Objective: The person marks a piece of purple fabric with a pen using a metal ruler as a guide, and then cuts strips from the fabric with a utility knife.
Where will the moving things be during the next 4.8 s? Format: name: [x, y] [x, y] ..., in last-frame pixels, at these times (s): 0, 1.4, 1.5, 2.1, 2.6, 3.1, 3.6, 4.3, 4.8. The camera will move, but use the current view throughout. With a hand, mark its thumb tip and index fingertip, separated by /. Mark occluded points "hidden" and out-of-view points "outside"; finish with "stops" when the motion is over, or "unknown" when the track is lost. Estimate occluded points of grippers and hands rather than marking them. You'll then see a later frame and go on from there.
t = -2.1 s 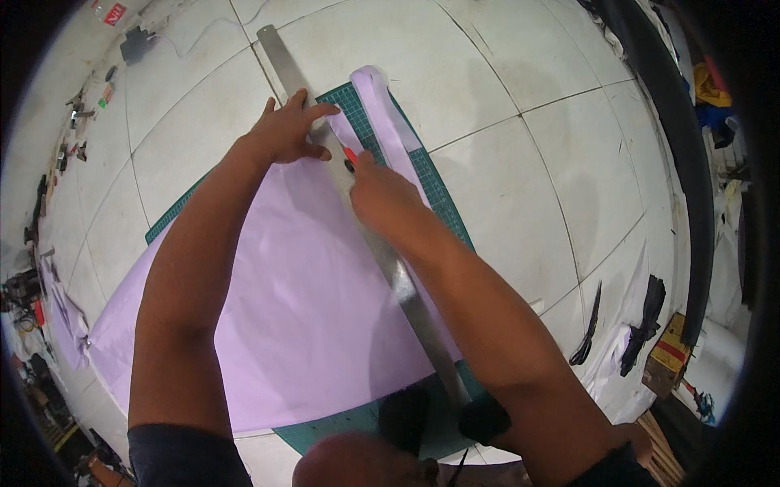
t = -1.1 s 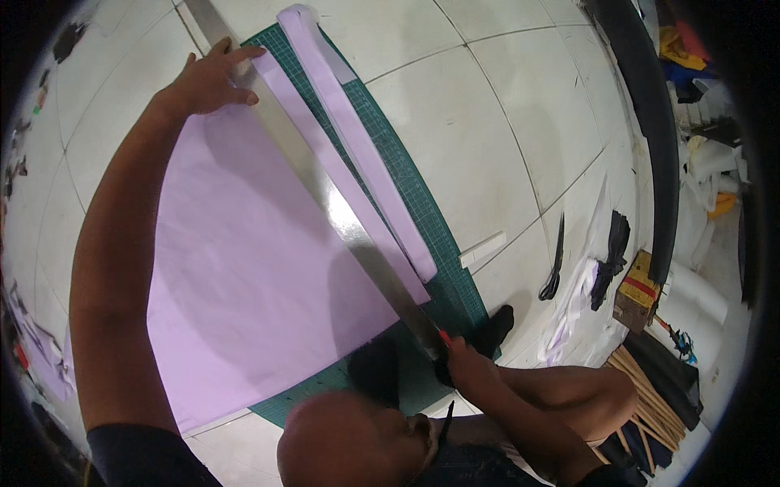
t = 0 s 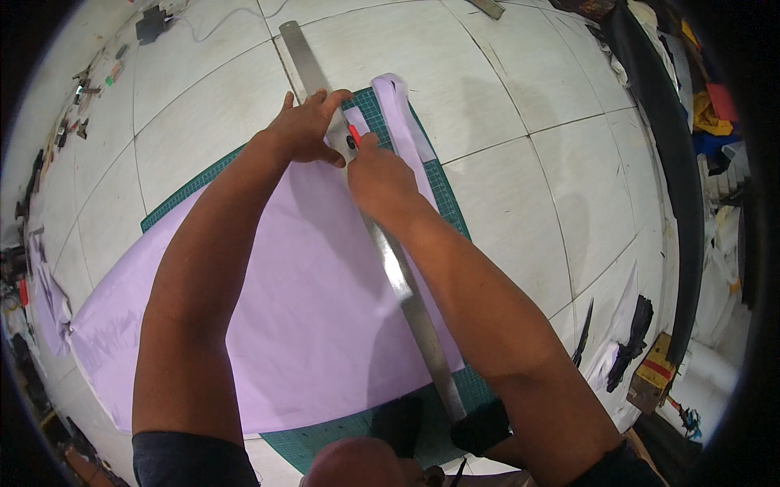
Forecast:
red utility knife: [355, 135] [487, 403] [488, 392] [360, 142] [358, 138] [419, 282] [470, 406] [366, 162] [358, 142]
left hand: [332, 163]/[347, 97] [327, 155]/[348, 103] [328, 155]/[348, 101] [332, 161]/[342, 87] [330, 161]/[351, 112] [326, 156]/[350, 109] [322, 150]/[338, 102] [332, 161]/[338, 87] [329, 162]/[351, 102]
right hand: [358, 164]/[371, 155] [488, 415]/[494, 411] [488, 409]/[494, 404] [367, 172]/[374, 164] [368, 165]/[373, 157] [424, 309]/[433, 299] [475, 423]/[482, 418] [376, 192]/[383, 185] [368, 170]/[374, 163]

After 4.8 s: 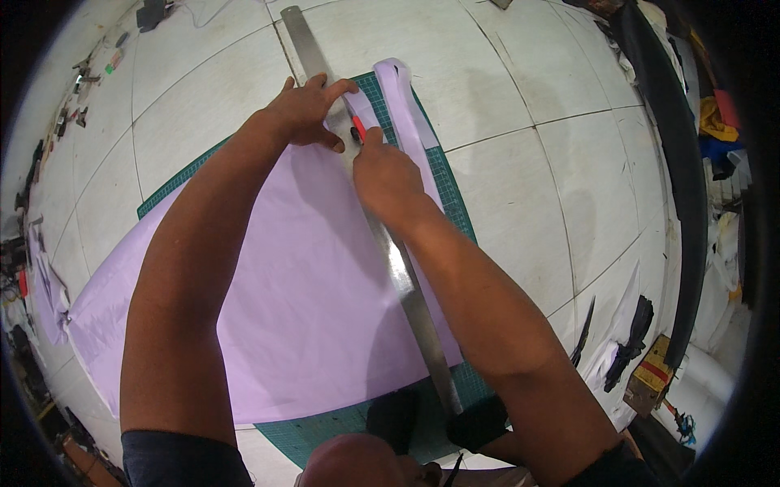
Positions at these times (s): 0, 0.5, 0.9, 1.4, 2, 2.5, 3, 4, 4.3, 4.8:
red utility knife: [358, 128] [383, 181] [454, 376] [494, 368] [359, 130] [358, 130] [358, 129] [461, 398] [479, 402] [483, 395]
purple fabric strip: [433, 302] [433, 302] [433, 302] [433, 302] [433, 302] [433, 302] [433, 302] [433, 302] [433, 302] [418, 229]
left hand: [329, 148]/[352, 87] [329, 144]/[356, 93] [326, 142]/[354, 92] [323, 139]/[341, 81] [333, 149]/[332, 68] [334, 149]/[330, 69] [332, 145]/[331, 69] [327, 138]/[330, 68] [334, 121]/[326, 81] [349, 97]/[349, 85]
right hand: [368, 157]/[375, 150] [400, 209]/[400, 202] [462, 396]/[463, 388] [489, 389]/[500, 384] [365, 160]/[372, 151] [367, 163]/[373, 155] [368, 157]/[373, 151] [467, 419]/[473, 411] [475, 419]/[486, 413] [478, 410]/[486, 405]

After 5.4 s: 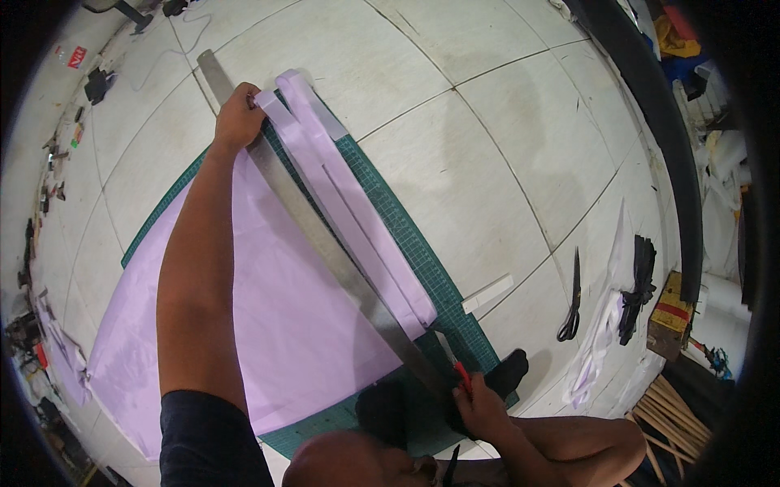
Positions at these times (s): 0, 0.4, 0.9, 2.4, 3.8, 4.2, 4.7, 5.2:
red utility knife: [463, 375] [473, 367] [497, 306] [510, 337] [402, 341] [419, 340] [417, 329] [447, 332]
purple fabric strip: [342, 224] [341, 212] [357, 314] stops
left hand: [263, 106]/[259, 95] [268, 101]/[267, 93] [253, 106]/[243, 95] [503, 334]/[512, 249] [387, 333]/[402, 285] [401, 337]/[420, 292] [406, 321]/[418, 280] [267, 193]/[257, 173]
right hand: [457, 392]/[468, 386] [465, 385]/[475, 381] [481, 314]/[495, 301] [515, 359]/[522, 330] [395, 372]/[404, 342] [402, 361]/[423, 342] [408, 347]/[427, 333] [424, 346]/[447, 337]

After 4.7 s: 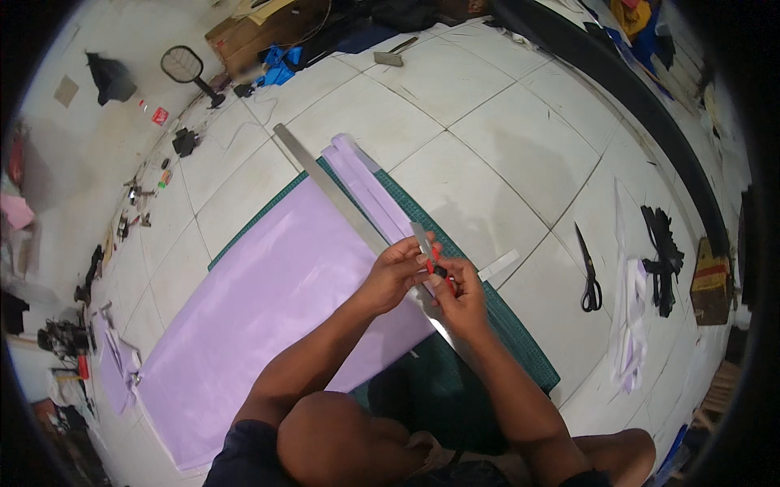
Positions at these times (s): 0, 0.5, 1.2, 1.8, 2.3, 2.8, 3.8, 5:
red utility knife: [434, 265] [471, 295] [465, 358] [463, 362] [463, 356] [523, 262] [489, 302] [416, 176]
long metal ruler: [372, 237] [372, 237] [365, 242] [364, 252] [367, 264] [380, 267] stops
small white measuring strip: [498, 265] [498, 265] [498, 265] [498, 265] [498, 265] [497, 267] [461, 308] [379, 182]
left hand: [424, 257]/[431, 236] [334, 211]/[327, 201] [310, 204]/[303, 187] [311, 203]/[306, 186] [329, 213]/[306, 184] [332, 231]/[308, 184] [334, 228]/[310, 183] [321, 203]/[313, 190]
right hand: [428, 276]/[442, 269] [453, 306]/[472, 301] [449, 368]/[468, 352] [448, 373]/[466, 356] [445, 370]/[468, 355] [499, 263]/[526, 262] [473, 301]/[484, 295] [398, 173]/[410, 171]

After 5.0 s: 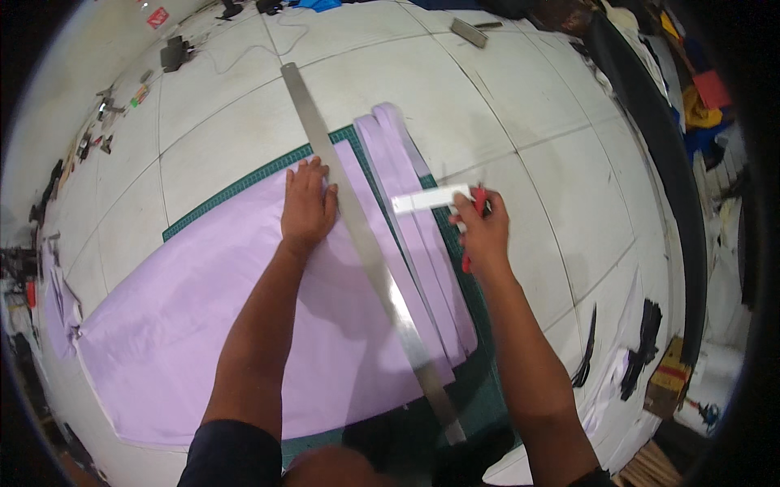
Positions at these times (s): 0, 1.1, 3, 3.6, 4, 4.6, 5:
red utility knife: [477, 207] [409, 146] [498, 359] [540, 354] [544, 341] [463, 267] [360, 181]
small white measuring strip: [430, 198] [371, 149] [469, 372] [514, 366] stops
left hand: [331, 188]/[325, 166] [336, 194]/[329, 172] [342, 233]/[323, 161] [346, 206]/[327, 166] [333, 189]/[325, 148] [337, 200]/[323, 143] [335, 201]/[324, 139]
right hand: [459, 196]/[468, 194] [392, 143]/[404, 147] [482, 359]/[489, 352] [528, 350]/[531, 347] [542, 335]/[539, 334] [452, 282]/[459, 272] [367, 209]/[377, 201]

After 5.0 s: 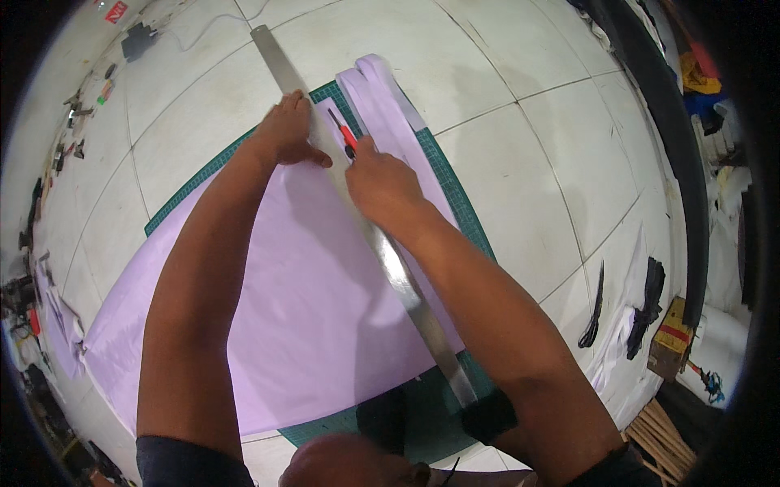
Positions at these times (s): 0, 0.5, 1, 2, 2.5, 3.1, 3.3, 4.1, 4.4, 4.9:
red utility knife: [349, 140] [326, 124] [376, 205] [483, 345] [331, 119] [328, 125] [364, 182] [487, 395] [438, 239] [328, 122]
left hand: [322, 164]/[303, 99] [316, 161]/[316, 92] [316, 164]/[324, 102] [314, 158]/[311, 91] [318, 160]/[312, 83] [314, 160]/[328, 100] [313, 160]/[329, 103] [310, 151]/[327, 93] [318, 157]/[315, 85] [318, 156]/[309, 81]
right hand: [359, 170]/[369, 161] [332, 149]/[342, 138] [387, 235]/[393, 224] [482, 367]/[492, 361] [341, 148]/[349, 138] [340, 150]/[348, 140] [377, 210]/[384, 196] [491, 412]/[499, 408] [437, 270]/[449, 258] [330, 152]/[345, 139]

